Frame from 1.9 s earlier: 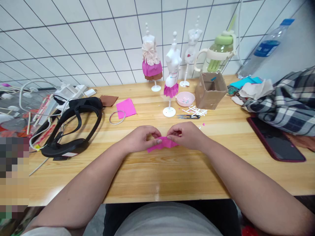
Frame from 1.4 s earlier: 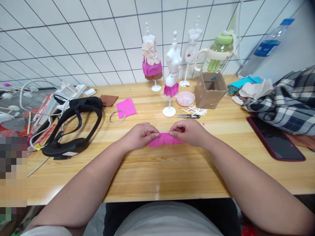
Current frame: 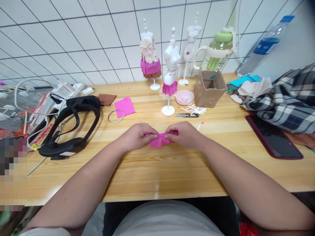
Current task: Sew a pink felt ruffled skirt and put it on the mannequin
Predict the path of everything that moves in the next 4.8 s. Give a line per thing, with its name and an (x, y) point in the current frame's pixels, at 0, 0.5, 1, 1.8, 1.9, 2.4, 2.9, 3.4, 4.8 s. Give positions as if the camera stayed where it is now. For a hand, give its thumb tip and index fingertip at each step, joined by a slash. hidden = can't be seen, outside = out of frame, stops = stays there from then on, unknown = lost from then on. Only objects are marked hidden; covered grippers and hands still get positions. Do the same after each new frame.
pink felt strip: (161, 140) (167, 135) (165, 139) (169, 126) (168, 127) (164, 137) (165, 136) (166, 131) (166, 141)
left hand: (159, 137)/(161, 138) (155, 132)/(156, 131) (160, 136)/(157, 136) (157, 133)/(155, 124) (156, 130)/(154, 124) (158, 136)/(160, 117) (161, 135)/(161, 125) (160, 125)/(160, 131) (163, 131)/(164, 133)
right hand: (165, 137)/(165, 138) (172, 130)/(172, 133) (170, 132)/(168, 134) (181, 118)/(179, 119) (182, 118)/(180, 119) (164, 134)/(163, 131) (164, 131)/(165, 132) (162, 132)/(162, 128) (164, 130)/(163, 131)

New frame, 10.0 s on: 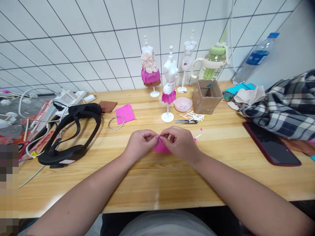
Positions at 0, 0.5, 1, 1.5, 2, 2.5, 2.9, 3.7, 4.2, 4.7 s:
pink felt strip: (163, 147) (164, 149) (163, 147) (163, 146) (163, 148) (163, 147) (160, 133) (163, 142) (169, 138) (166, 146)
white tape backing strip: hidden hidden hidden hidden hidden (162, 136) (161, 127) (188, 104) stops
left hand: (158, 138)/(159, 141) (160, 138)/(161, 141) (160, 137)/(161, 140) (158, 138)/(161, 139) (158, 140)/(160, 142) (159, 138)/(161, 140) (149, 126)/(147, 127) (151, 128)/(150, 129) (142, 126)/(145, 119) (160, 143)/(163, 143)
right hand: (162, 137)/(161, 137) (163, 138)/(162, 138) (162, 138)/(161, 137) (161, 138)/(159, 138) (162, 139)/(161, 140) (165, 139)/(165, 139) (173, 130)/(174, 129) (163, 138)/(160, 136) (171, 133)/(170, 135) (168, 144)/(165, 146)

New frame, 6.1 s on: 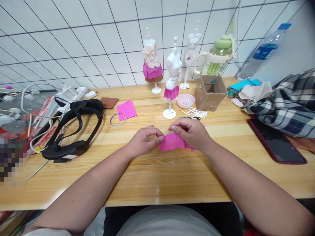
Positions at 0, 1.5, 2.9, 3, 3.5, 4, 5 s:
pink felt strip: (175, 142) (165, 132) (165, 158) (165, 158) (163, 138) (158, 147) (157, 151)
left hand: (165, 138)/(162, 143) (148, 132)/(146, 133) (152, 131)/(155, 130) (152, 131)/(155, 129) (143, 127)/(146, 127) (165, 143)/(164, 144) (163, 133)/(162, 135)
right hand: (172, 128)/(169, 131) (180, 129)/(177, 127) (164, 143)/(160, 132) (162, 142)/(159, 129) (176, 138)/(169, 130) (170, 138)/(166, 130) (189, 122)/(185, 119)

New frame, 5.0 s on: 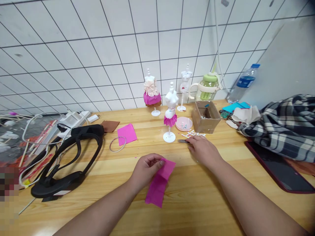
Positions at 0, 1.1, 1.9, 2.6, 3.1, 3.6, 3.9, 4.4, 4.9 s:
black thread snips: (186, 142) (167, 157) (168, 159) stops
left hand: (166, 162)/(164, 162) (162, 156)/(162, 158) (165, 159)/(164, 161) (164, 159)/(165, 160) (164, 159)/(164, 160) (164, 159)/(163, 160) (164, 158)/(162, 160) (166, 161)/(165, 162) (166, 161)/(166, 162)
right hand: (190, 146)/(186, 142) (168, 163)/(169, 164) (169, 165)/(170, 166) (168, 165)/(168, 165) (168, 166)/(170, 168) stops

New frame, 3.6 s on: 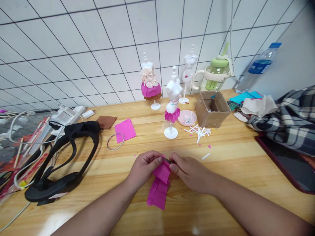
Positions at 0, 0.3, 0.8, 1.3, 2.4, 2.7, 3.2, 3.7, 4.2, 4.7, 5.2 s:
black thread snips: (168, 161) (169, 159) (170, 161) (170, 161) (168, 161) (169, 161) (169, 161) (169, 160) (169, 159) (198, 141) (198, 141)
left hand: (166, 159)/(164, 159) (165, 158)/(163, 160) (168, 162)/(166, 162) (167, 161)/(168, 162) (166, 161)/(167, 161) (166, 161)/(166, 161) (166, 161)/(166, 161) (166, 161)/(167, 162) (167, 161)/(166, 161) (164, 156)/(159, 153) (165, 158)/(165, 153)
right hand: (170, 166)/(172, 168) (171, 163)/(173, 166) (171, 166)/(173, 168) (170, 165)/(173, 168) (170, 165)/(172, 168) (169, 166)/(172, 168) (170, 166)/(173, 168) (170, 166)/(172, 167) (170, 163)/(172, 165) (178, 148)/(173, 142) (173, 158)/(169, 158)

